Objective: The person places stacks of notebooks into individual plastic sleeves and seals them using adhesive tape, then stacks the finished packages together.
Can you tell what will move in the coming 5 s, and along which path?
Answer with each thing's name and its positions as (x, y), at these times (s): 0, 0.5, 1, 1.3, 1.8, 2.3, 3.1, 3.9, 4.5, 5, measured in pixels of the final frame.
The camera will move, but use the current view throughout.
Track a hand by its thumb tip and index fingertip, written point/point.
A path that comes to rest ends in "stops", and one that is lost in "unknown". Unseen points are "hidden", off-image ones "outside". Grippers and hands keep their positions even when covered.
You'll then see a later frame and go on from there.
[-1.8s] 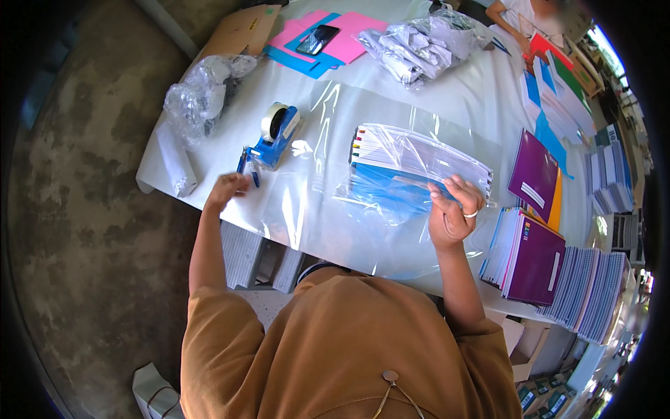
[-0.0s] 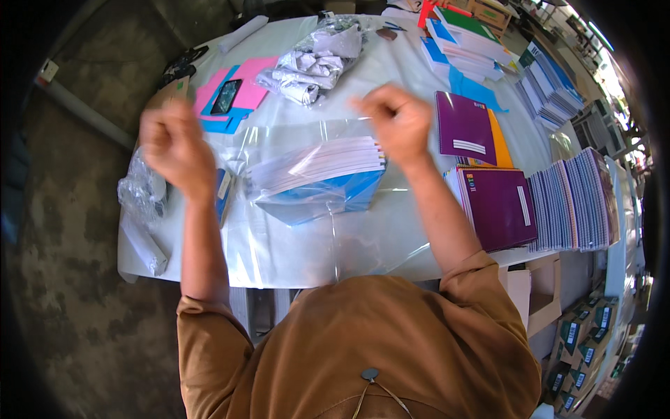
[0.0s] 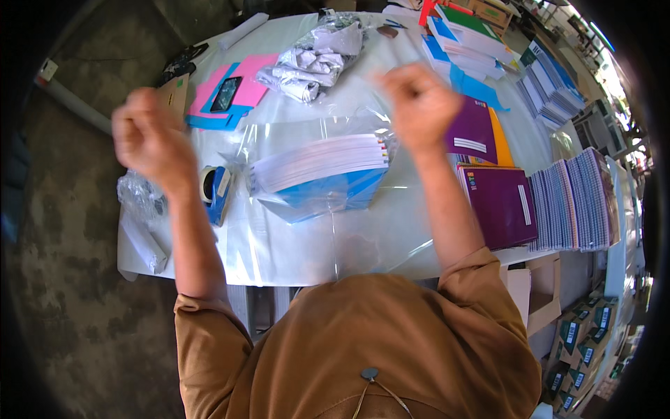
plastic-wrapped stack of spiral notebooks: (318, 176) (318, 176) (318, 176) (318, 176) (315, 172) (312, 172) (308, 174) (314, 180) (337, 175) (320, 181)
left hand: (144, 104)/(157, 116) (270, 197)/(258, 173) (266, 209)/(257, 197) (266, 182)/(243, 178) (258, 189)/(243, 165) (340, 199)/(315, 167) (274, 76)/(281, 70) (266, 217)/(261, 220) (191, 220)/(200, 224) (251, 208)/(265, 236)
right hand: (367, 76)/(381, 75) (410, 101)/(396, 88) (373, 134)/(389, 126) (387, 174)/(398, 142) (288, 196)/(289, 151) (359, 164)/(383, 137) (322, 197)/(313, 173) (338, 186)/(344, 190) (359, 180)/(362, 188) (344, 181)/(352, 188)

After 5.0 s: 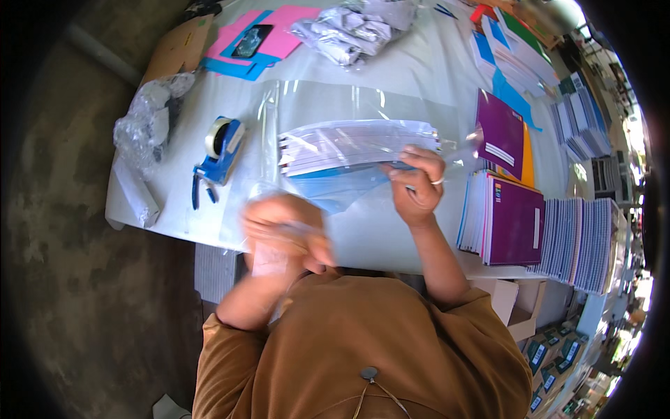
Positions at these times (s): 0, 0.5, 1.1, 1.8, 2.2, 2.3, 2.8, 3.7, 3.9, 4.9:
plastic-wrapped stack of spiral notebooks: (356, 157) (347, 162) (354, 232) (636, 239) (611, 248) (611, 255) (611, 247) stops
stack of spiral notebooks with purple and blue covers: (502, 136) (502, 136) (502, 136) (502, 136) (502, 136) (502, 136) (502, 136) (502, 136) (502, 136) (504, 109)
clear plastic wrapping sheet: hidden hidden (377, 150) (377, 150) (377, 150) (377, 150) (377, 150) (376, 163) (355, 169) (355, 169)
left hand: (289, 181)/(295, 214) (350, 185)/(344, 209) (305, 229)/(315, 229) unknown
right hand: (385, 166)/(395, 176) (388, 191)/(371, 155) (408, 195)/(420, 180) (411, 207)/(434, 191) (405, 212)/(423, 193) (408, 215)/(424, 195) (417, 219)/(433, 202) (445, 278)/(448, 266) (514, 197)/(515, 189) (523, 123)/(529, 111)

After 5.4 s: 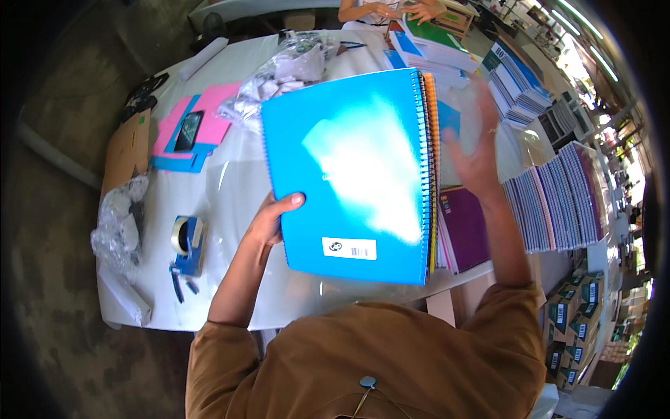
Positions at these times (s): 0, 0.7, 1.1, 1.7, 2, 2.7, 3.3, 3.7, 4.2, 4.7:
stack of spiral notebooks with purple and blue covers: (351, 176) (321, 259) (302, 229) stops
clear plastic wrapping sheet: (246, 209) (246, 209) (246, 209) (246, 209) (246, 209) (301, 243) (325, 240) (321, 244) (310, 213) (299, 214)
left hand: (303, 197)/(313, 182) (295, 287)/(271, 251) (287, 265)/(268, 246) (268, 240)/(255, 253) (206, 226)/(201, 223) (219, 229)/(212, 226) (231, 235)/(231, 227) (235, 245)/(238, 248) (306, 236)/(304, 241) (289, 232)/(289, 199)
right hand: (431, 150)/(440, 123) (370, 270)/(374, 217) (333, 255)/(345, 241) (346, 235)/(357, 243) (407, 240)/(414, 232) (409, 235)/(412, 230) (403, 229)/(421, 223) (403, 218)/(404, 223) (326, 233)/(335, 246) (294, 245)/(300, 246)

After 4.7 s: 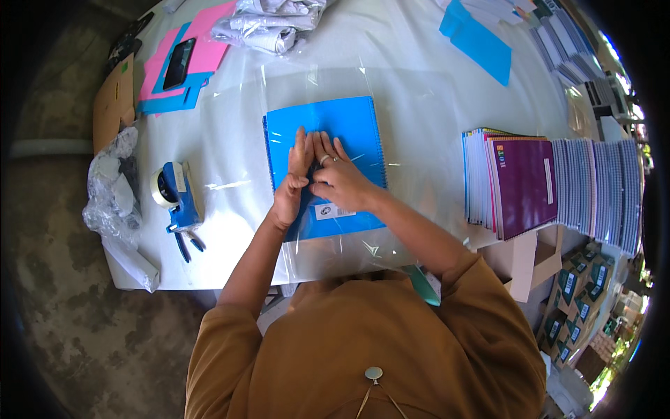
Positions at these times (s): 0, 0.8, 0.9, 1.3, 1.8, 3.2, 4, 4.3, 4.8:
stack of spiral notebooks with purple and blue covers: (325, 168) (325, 168) (325, 168) (325, 168) (325, 168) (319, 164) (336, 160) stops
clear plastic wrapping sheet: (325, 168) (315, 188) (317, 190) (328, 189) (316, 187) (322, 174) (349, 172) (347, 170) (352, 165)
left hand: (307, 177)/(305, 130) (355, 227)/(353, 200) (354, 235)/(357, 213) (197, 234)/(187, 227) (173, 209)/(180, 211) (264, 141)/(256, 143) (268, 187)/(237, 138) (274, 180)/(235, 154) (386, 208)/(341, 140)
right hand: (313, 188)/(320, 187) (315, 179)/(313, 137) (319, 182)/(313, 153) (325, 186)/(311, 159) (321, 185)/(303, 137) (416, 181)/(426, 161) (381, 181)/(416, 116) (394, 139)/(432, 105) (387, 156)/(434, 121)

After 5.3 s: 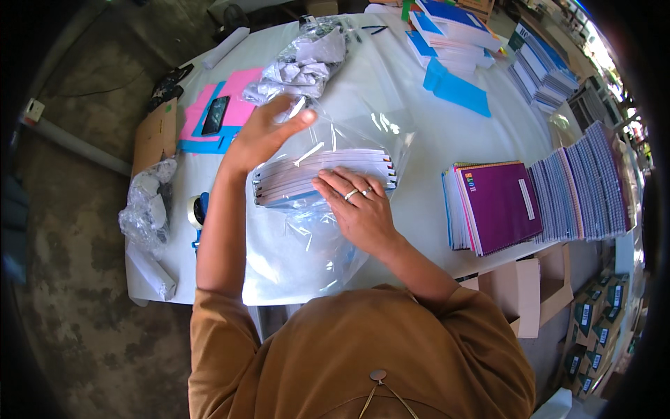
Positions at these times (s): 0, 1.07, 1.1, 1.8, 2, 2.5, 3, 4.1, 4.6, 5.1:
stack of spiral notebooks with purple and blue covers: (325, 180) (348, 180) (335, 179) (337, 182) (326, 185) (324, 181) (339, 182) (328, 181) (332, 182) (303, 176)
clear plastic wrapping sheet: (330, 162) (345, 183) (332, 183) (334, 187) (327, 187) (324, 186) (331, 191) (326, 186) (332, 184) (301, 177)
left hand: (304, 115)/(281, 91) (200, 224)/(207, 225) (199, 227)/(206, 228) (210, 213)/(245, 214) (319, 209)/(321, 235) (294, 215)/(289, 231) (200, 231)/(207, 235) (360, 186)/(362, 211) (351, 224)/(349, 244) (303, 224)/(341, 205)
right hand: (337, 198)/(323, 181) (354, 195)/(356, 198) (349, 197)/(350, 198) (349, 195)/(360, 207) (343, 197)/(346, 204) (358, 195)/(341, 186) (377, 187)/(365, 188) (375, 185)/(358, 170) (327, 150)/(335, 140) (328, 171)/(342, 120)

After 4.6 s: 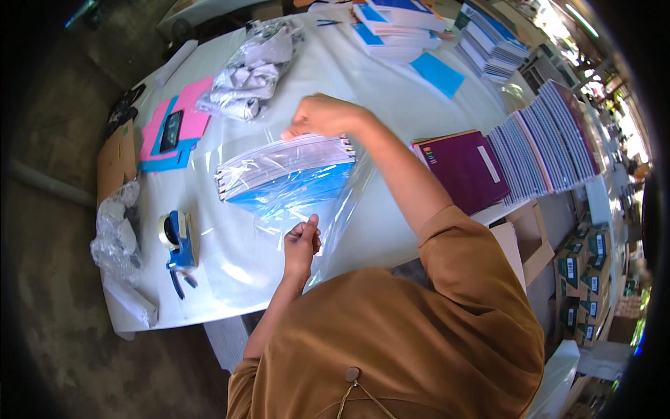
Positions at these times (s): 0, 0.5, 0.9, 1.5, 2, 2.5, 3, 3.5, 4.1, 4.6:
stack of spiral notebooks with purple and blue covers: (287, 176) (256, 176) (257, 193) (260, 185) (259, 180) (261, 182) (259, 178) (259, 189) (266, 181) (263, 186)
clear plastic wrapping sheet: (287, 178) (256, 176) (256, 187) (263, 177) (261, 157) (268, 163) (266, 175) (259, 189) (266, 181) (263, 186)
left hand: (313, 215)/(315, 236) (266, 224)/(300, 200) (227, 209)/(199, 188) (191, 217)/(172, 182) (254, 196)/(242, 176) (211, 128)/(182, 118) (256, 185)/(259, 178) (153, 254)/(150, 248) (163, 261)/(171, 264) (215, 212)/(233, 236)
right hand: (277, 144)/(284, 134) (280, 161)/(287, 111) (292, 184)/(297, 142) (254, 258)/(242, 221) (295, 156)/(323, 119) (262, 202)/(252, 176) (279, 180)/(275, 172) (280, 192)/(283, 197) (286, 185)/(289, 189) (283, 187)/(290, 194)

